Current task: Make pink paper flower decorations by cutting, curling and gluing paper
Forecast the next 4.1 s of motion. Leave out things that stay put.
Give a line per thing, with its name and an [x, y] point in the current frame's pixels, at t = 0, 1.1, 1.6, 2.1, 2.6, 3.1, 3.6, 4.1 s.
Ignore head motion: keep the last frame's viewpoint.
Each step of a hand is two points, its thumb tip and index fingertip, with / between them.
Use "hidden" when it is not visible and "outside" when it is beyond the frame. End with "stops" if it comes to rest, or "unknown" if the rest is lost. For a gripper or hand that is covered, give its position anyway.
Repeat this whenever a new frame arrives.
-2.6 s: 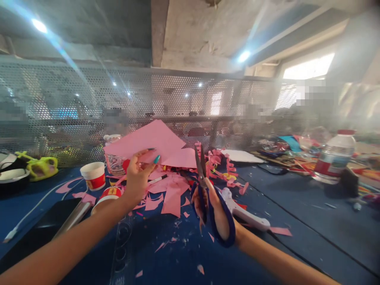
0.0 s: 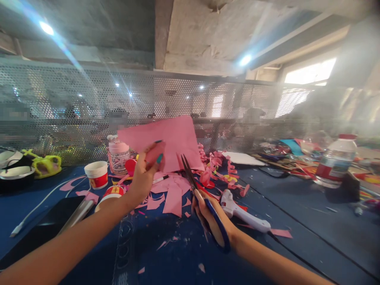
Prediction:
blue-handled scissors: hidden [218, 183] [204, 199] stops
pink paper with a drawn circle: [163, 142] [186, 159] [165, 149] [156, 136] [172, 140] [172, 141] [183, 151] [179, 152]
left hand: [164, 159]/[157, 143] [180, 176]/[174, 164] [166, 161]/[158, 148] [162, 157]/[154, 148] [174, 167]/[167, 151] [173, 166]/[165, 147] [176, 173]/[170, 147] [171, 170]/[167, 154]

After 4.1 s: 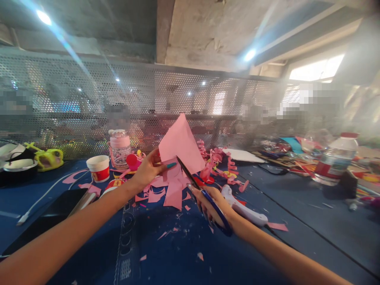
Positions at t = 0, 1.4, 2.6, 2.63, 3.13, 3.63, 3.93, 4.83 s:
blue-handled scissors: [202, 194] [210, 198] stops
pink paper with a drawn circle: [181, 146] [176, 166] [171, 167] [170, 167] [182, 171] stops
left hand: [173, 164]/[169, 149] [178, 200]/[167, 172] [174, 200]/[160, 171] [174, 200]/[159, 170] [183, 213]/[171, 176] [182, 215]/[172, 181] [183, 214]/[177, 179] [183, 211]/[177, 175]
right hand: [188, 188]/[198, 202] [198, 194]/[198, 199] [201, 198]/[197, 203] [200, 198]/[197, 204] [196, 197]/[198, 205] [200, 195]/[196, 194] [200, 194]/[195, 202] [195, 195]/[199, 206]

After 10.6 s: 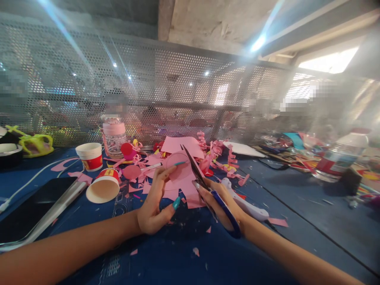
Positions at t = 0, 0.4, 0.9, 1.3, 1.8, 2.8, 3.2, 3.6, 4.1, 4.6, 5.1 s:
left hand: [176, 201]/[176, 168] [176, 200]/[176, 168] [175, 200]/[176, 168] [175, 200]/[175, 167] [175, 199]/[171, 166] [177, 200]/[174, 166] [175, 200]/[172, 167] [176, 199]/[172, 166] [175, 198]/[172, 166] [174, 196]/[171, 165] [173, 193]/[169, 164]
right hand: [194, 184]/[203, 197] [195, 184]/[207, 198] [194, 184]/[207, 198] [195, 183]/[206, 199] [195, 184]/[202, 199] [194, 186]/[197, 192] [192, 185]/[200, 197] [195, 187]/[195, 189] [193, 184]/[204, 200] stops

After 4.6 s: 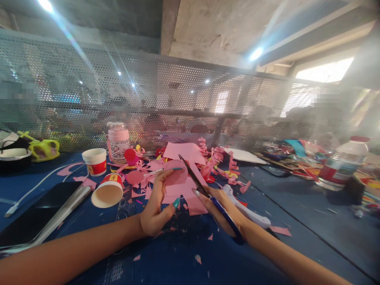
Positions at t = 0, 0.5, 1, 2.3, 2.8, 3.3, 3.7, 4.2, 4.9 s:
left hand: [176, 201]/[174, 171] [175, 199]/[171, 170] [177, 204]/[173, 170] [178, 211]/[175, 175] [178, 211]/[174, 174] [178, 211]/[175, 175] [177, 212]/[174, 176] [178, 211]/[176, 174] [179, 208]/[179, 174]
right hand: [195, 190]/[203, 206] [193, 190]/[203, 206] [199, 197]/[198, 196] [198, 192]/[196, 191] [199, 192]/[197, 192] [198, 193]/[197, 196] [197, 191]/[200, 201] [198, 192]/[197, 195] [199, 192]/[201, 202]

